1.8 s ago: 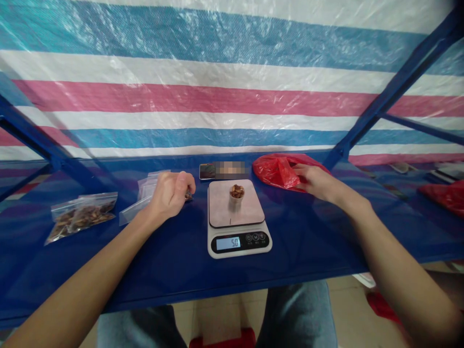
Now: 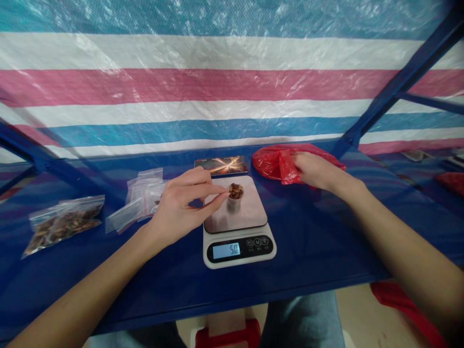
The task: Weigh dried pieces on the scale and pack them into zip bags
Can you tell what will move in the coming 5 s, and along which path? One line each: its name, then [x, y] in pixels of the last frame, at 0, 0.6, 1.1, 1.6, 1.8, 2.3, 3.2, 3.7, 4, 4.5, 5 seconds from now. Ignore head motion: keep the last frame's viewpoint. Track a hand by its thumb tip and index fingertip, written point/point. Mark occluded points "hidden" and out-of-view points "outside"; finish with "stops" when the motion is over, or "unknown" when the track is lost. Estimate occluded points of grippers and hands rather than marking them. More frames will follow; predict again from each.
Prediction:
left hand: [228, 192]/[228, 197] [232, 188]/[235, 187] [222, 183]/[229, 182] [208, 182]/[212, 180] [206, 181]/[210, 179] [206, 180]/[209, 181] stops
right hand: [289, 171]/[283, 173] [288, 172]/[281, 174] [296, 166]/[290, 170] [294, 157]/[293, 157] [306, 152]/[305, 151] [248, 183]/[245, 181] [239, 187]/[237, 186] [238, 187]/[238, 186] [238, 189]/[238, 187] [237, 191]/[242, 186] [235, 199]/[245, 198]

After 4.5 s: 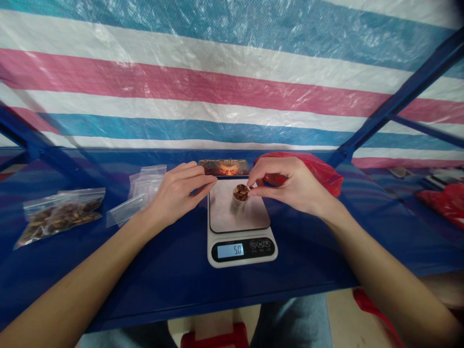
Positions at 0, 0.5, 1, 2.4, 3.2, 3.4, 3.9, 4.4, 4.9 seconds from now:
left hand: [215, 182]/[217, 184] [214, 182]/[216, 185] [214, 182]/[217, 184] [191, 170]/[171, 182] [185, 180]/[178, 189] [186, 180]/[177, 190] [232, 200]/[227, 181] [242, 210]/[235, 196] [242, 203]/[235, 202]
right hand: [247, 193]/[251, 189] [243, 201]/[252, 200] [244, 200]/[250, 201] [287, 153]/[277, 159] [301, 168]/[295, 172] [306, 157]/[299, 158] [249, 203]/[242, 176] [245, 203]/[234, 181] [250, 202]/[230, 187]

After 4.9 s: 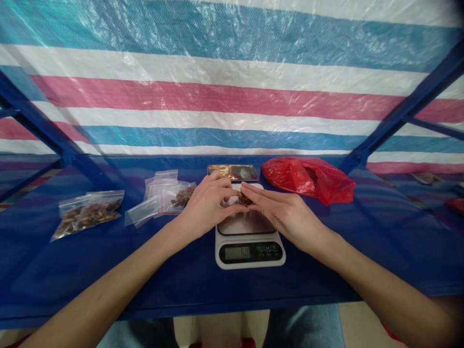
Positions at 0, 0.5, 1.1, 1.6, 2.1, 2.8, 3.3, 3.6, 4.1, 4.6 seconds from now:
left hand: [249, 206]/[242, 205] [248, 210]/[240, 201] [196, 170]/[192, 187] [190, 175]/[169, 187] [200, 183]/[181, 195] [200, 183]/[183, 195] [201, 184]/[184, 196] [187, 183]/[183, 185] [172, 210]/[179, 190] [184, 200]/[183, 205]
right hand: [257, 206]/[237, 190] [253, 206]/[239, 184] [319, 154]/[305, 151] [295, 164]/[282, 162] [330, 145]/[322, 164] [255, 206]/[250, 181] [250, 212]/[250, 166] [251, 210]/[253, 164] [256, 208]/[259, 161] [253, 210]/[256, 163]

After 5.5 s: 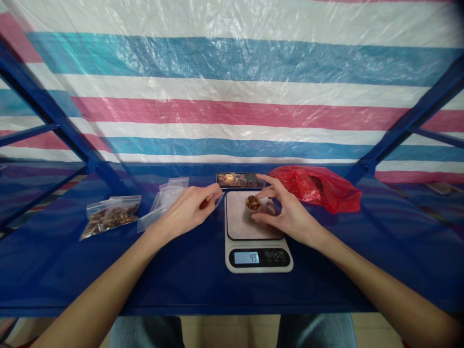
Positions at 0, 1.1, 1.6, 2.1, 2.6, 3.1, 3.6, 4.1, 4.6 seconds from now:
small clear plastic cup: [252, 207] [252, 207] [252, 207] [252, 207] [252, 207] [252, 207] [254, 205] [251, 206] [240, 209]
small zip bag of dried pieces: [216, 198] [216, 204] [215, 203] [213, 201] [214, 202] [201, 200] [204, 196] [208, 198] [210, 196]
left hand: [213, 202]/[214, 206] [216, 219]/[225, 212] [217, 205]/[217, 209] [212, 195]/[216, 195] [211, 195]/[214, 199] [216, 199]/[210, 202] [216, 200]/[205, 207] [216, 207]/[210, 204] [214, 212]/[221, 168]
right hand: [252, 215]/[255, 177] [252, 215]/[254, 180] [252, 215]/[254, 180] [252, 214]/[256, 178] [271, 178]/[259, 171] [270, 178]/[260, 178] [255, 224]/[246, 200] [249, 219]/[244, 203] [236, 229]/[226, 204]

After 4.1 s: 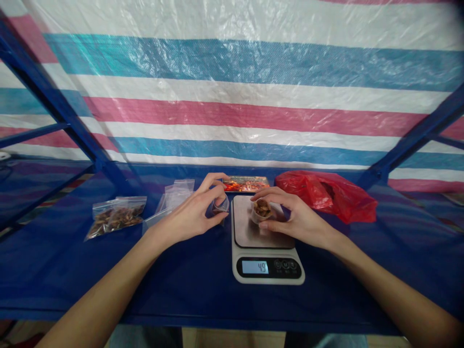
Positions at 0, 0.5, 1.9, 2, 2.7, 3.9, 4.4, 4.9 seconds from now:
small clear plastic cup: [261, 212] [251, 216] [232, 207] [233, 208] [234, 200] [227, 198] hidden hidden
small zip bag of dried pieces: [220, 204] [221, 201] [218, 200] [218, 200] [216, 202] [217, 200] [207, 205] [208, 202]
left hand: [223, 211]/[217, 208] [221, 216]/[230, 172] [232, 211]/[229, 189] [233, 212]/[228, 191] [223, 204]/[225, 197] [221, 207]/[219, 202] [220, 202]/[219, 194] unknown
right hand: [258, 225]/[253, 208] [246, 236]/[235, 209] [227, 228]/[226, 210] [229, 228]/[227, 209] [235, 210]/[232, 203] [231, 202]/[229, 197] [211, 188]/[209, 193] [212, 187]/[212, 192]

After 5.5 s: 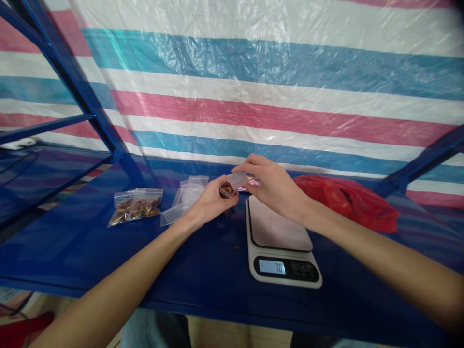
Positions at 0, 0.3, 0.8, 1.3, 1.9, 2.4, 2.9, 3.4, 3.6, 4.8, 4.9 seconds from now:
small clear plastic cup: [239, 181] [274, 177] [337, 231] [332, 230] [332, 230] [332, 230] hidden hidden hidden hidden hidden
small zip bag of dried pieces: [227, 196] [226, 195] [228, 198] [226, 200] [220, 203] [225, 194] [254, 195] [271, 196] [272, 203] [277, 212] [275, 210]
small brown dried piece: [236, 248] [236, 248] [236, 248] [236, 248] [230, 217] [225, 190] hidden hidden hidden hidden hidden
left hand: [241, 200]/[237, 191] [243, 201]/[233, 192] [246, 197]/[241, 191] [241, 190]/[234, 188] [234, 183]/[242, 179] [249, 204]/[238, 192] [273, 208]/[264, 176] [285, 185]/[283, 186] [279, 183]/[280, 186] [287, 193]/[286, 197] [281, 188]/[282, 193]
right hand: [245, 180]/[233, 178] [267, 187]/[265, 173] [325, 238]/[324, 226] [326, 236]/[329, 214] [246, 256]/[233, 247] [232, 191]/[228, 195] [264, 180]/[264, 186] [279, 182]/[281, 187] [281, 182]/[279, 188] [287, 182]/[290, 190] [292, 178]/[296, 182]

